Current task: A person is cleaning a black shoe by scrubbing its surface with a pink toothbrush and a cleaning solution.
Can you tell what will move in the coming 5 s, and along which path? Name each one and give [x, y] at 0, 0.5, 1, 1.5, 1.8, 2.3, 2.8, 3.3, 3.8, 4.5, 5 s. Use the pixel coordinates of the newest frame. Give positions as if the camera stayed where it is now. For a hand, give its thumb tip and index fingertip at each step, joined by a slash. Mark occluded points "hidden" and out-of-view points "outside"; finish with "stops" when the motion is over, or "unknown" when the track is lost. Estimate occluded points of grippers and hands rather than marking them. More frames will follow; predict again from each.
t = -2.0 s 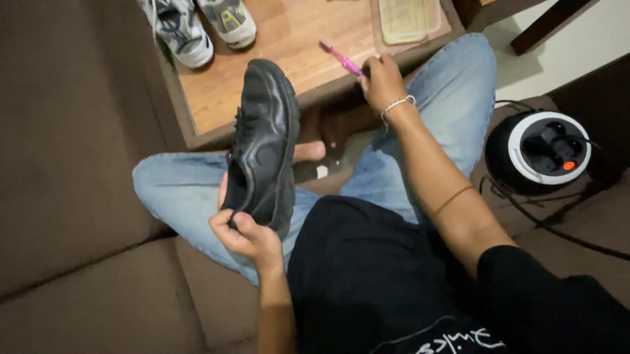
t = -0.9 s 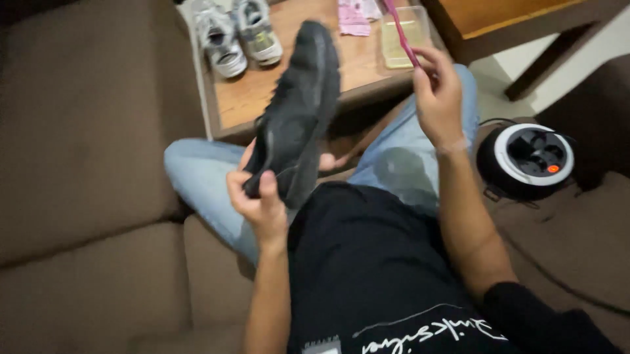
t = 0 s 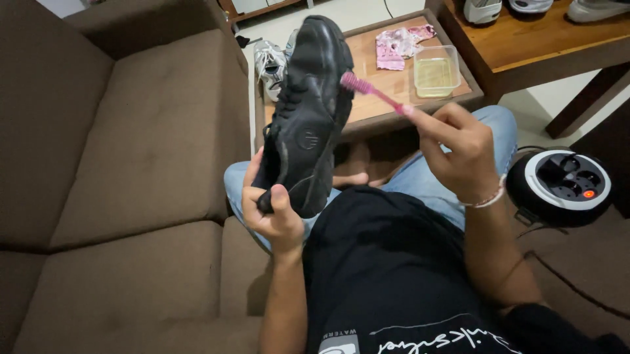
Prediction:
black leather shoe: [307, 118] [324, 122] [332, 126] [334, 126] [333, 124] [337, 127] [337, 127] [327, 121] [330, 123] [331, 127] [342, 141]
pink toothbrush: [389, 100] [375, 159] [395, 117] [383, 149] [376, 155] [379, 127] [395, 101] [364, 158] [374, 154] [404, 120] [402, 129]
left hand: [276, 183]/[279, 204] [288, 183]/[290, 204] [292, 185]/[290, 206] [298, 184]/[294, 206] [294, 184]/[291, 204] [296, 185]/[292, 203] [298, 186]/[290, 206] [290, 184]/[283, 205] [292, 185]/[283, 204] [291, 188]/[285, 206] [301, 196]/[287, 211]
right hand: [421, 127]/[399, 115] [413, 159]/[387, 156] [424, 129]/[409, 120] [419, 146]/[396, 145] [414, 154]/[392, 152] [413, 134]/[394, 128] [424, 119]/[411, 104] [401, 160]/[380, 153] [413, 160]/[393, 150] [441, 127]/[418, 118] [441, 137]/[419, 129]

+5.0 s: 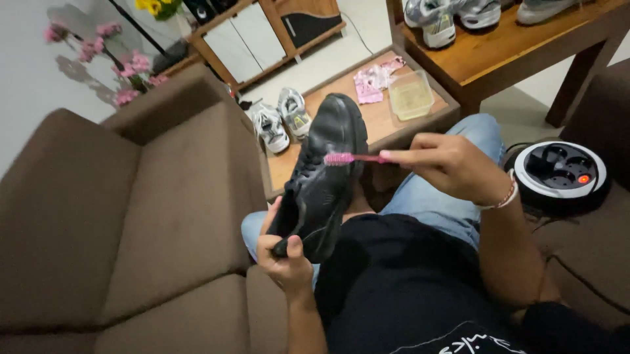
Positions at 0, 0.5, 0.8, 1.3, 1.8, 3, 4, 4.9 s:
black leather shoe: [323, 179] [321, 171] [316, 160] [314, 175] [312, 175] [316, 175] [323, 174] [327, 174]
pink toothbrush: [372, 158] [391, 154] [410, 106] [370, 157] [348, 168] [375, 163] [382, 120] [384, 155]
left hand: [294, 233]/[289, 249] [292, 225]/[284, 240] [289, 219]/[284, 232] [297, 226]/[294, 242] [266, 240]/[291, 232] [261, 237]/[287, 238] [275, 248]/[291, 244] [286, 246]/[294, 251]
right hand: [408, 158]/[385, 155] [423, 160]/[399, 150] [445, 118]/[420, 104] [398, 161]/[379, 154] [383, 171]/[361, 166] [408, 169]/[386, 159] [413, 131]/[396, 120] [418, 162]/[396, 151]

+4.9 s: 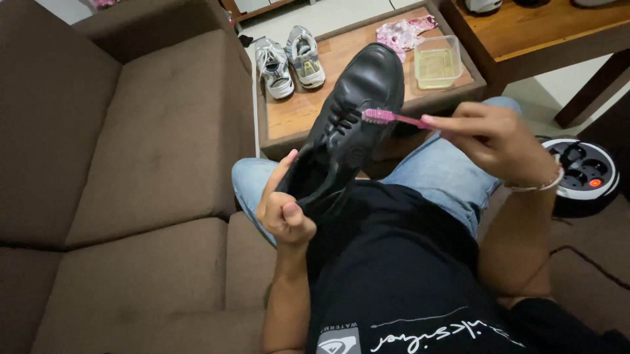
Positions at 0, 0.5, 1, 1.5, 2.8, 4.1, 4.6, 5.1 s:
black leather shoe: [346, 130] [331, 128] [322, 121] [317, 120] stops
pink toothbrush: [409, 121] [406, 128] [358, 146] [353, 133] [359, 127] [361, 157] [381, 152] [365, 162]
left hand: [288, 202]/[293, 209] [262, 195]/[283, 200] [250, 185]/[280, 186] [247, 187]/[283, 188] [246, 181]/[281, 182] [255, 182]/[284, 183] [253, 182]/[280, 188] [250, 183]/[283, 181]
right hand: [444, 136]/[425, 119] [435, 139]/[418, 123] [392, 154]/[370, 143] [393, 143]/[362, 136] [396, 139]/[371, 128] [397, 160]/[371, 152] [415, 160]/[392, 146] [397, 170]/[373, 157]

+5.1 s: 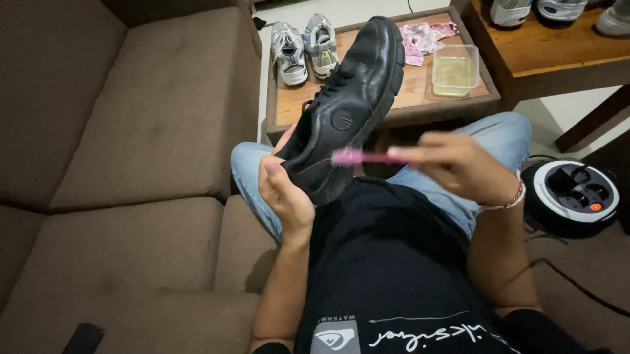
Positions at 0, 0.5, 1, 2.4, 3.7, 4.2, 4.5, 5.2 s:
pink toothbrush: [382, 157] [381, 144] [379, 126] [407, 112] [382, 134] [375, 144] [393, 114] [391, 146]
left hand: [268, 163]/[299, 166] [267, 163]/[296, 176] [273, 164]/[300, 172] [276, 166]/[296, 180] [271, 171]/[302, 177] [269, 169]/[297, 175] [266, 168]/[296, 172] [269, 170]/[290, 179]
right hand: [413, 169]/[392, 153] [419, 154]/[393, 148] [412, 144]/[391, 130] [432, 134]/[420, 112] [413, 145]/[390, 134] [413, 154]/[386, 146] [420, 131]/[402, 118] [421, 156]/[402, 140]

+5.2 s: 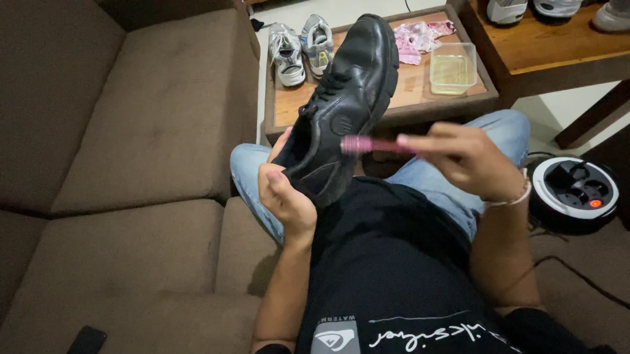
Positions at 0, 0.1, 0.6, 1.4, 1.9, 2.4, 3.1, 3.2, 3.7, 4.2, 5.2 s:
black leather shoe: [341, 110] [341, 111] [346, 110] [359, 116] [360, 116] [362, 117] [367, 118] [367, 117] [365, 117] [348, 112] [345, 109]
pink toothbrush: [390, 146] [412, 97] [405, 102] [420, 118] [410, 146] [416, 132] [437, 89] [423, 127] [410, 143] [395, 150] [381, 126]
left hand: [268, 171]/[290, 180] [270, 171]/[292, 180] [275, 173]/[296, 180] [287, 176]/[302, 186] [291, 180]/[305, 186] [294, 190]/[307, 190] [299, 190]/[308, 190] [300, 188]/[307, 192] [298, 183]/[308, 188] [276, 183]/[299, 183] [276, 185]/[295, 185]
right hand: [420, 155]/[401, 140] [432, 117]/[424, 95] [432, 121]/[418, 103] [436, 133]/[427, 117] [427, 149]/[414, 146] [425, 130]/[416, 137] [453, 105]/[439, 117] [437, 130]/[424, 137] [427, 144]/[414, 145] [412, 149]/[402, 150] [398, 133]/[388, 139]

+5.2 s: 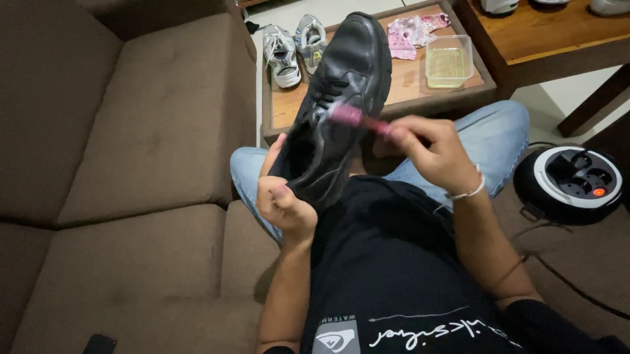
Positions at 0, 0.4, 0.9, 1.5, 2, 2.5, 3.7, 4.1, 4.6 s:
black leather shoe: [336, 110] [333, 112] [329, 109] [329, 111] [355, 117] [368, 119] [390, 77] [379, 80] [350, 82]
pink toothbrush: [374, 125] [361, 162] [361, 174] [363, 142] [403, 113] [425, 83] hidden [391, 130] [385, 109]
left hand: [271, 189]/[290, 188] [265, 184]/[290, 184] [261, 184]/[287, 185] [259, 182]/[290, 178] [319, 223]/[308, 212] [326, 216]/[314, 209] [323, 108]/[347, 100] [305, 120]/[325, 123] [322, 129]/[319, 140]
right hand: [391, 131]/[382, 137] [379, 159]/[374, 163] [380, 164]/[375, 170] [378, 143]/[373, 147] [420, 119]/[410, 121] [446, 100]/[432, 104] [375, 120]/[371, 139] [400, 106]/[394, 124] [408, 121]/[387, 106]

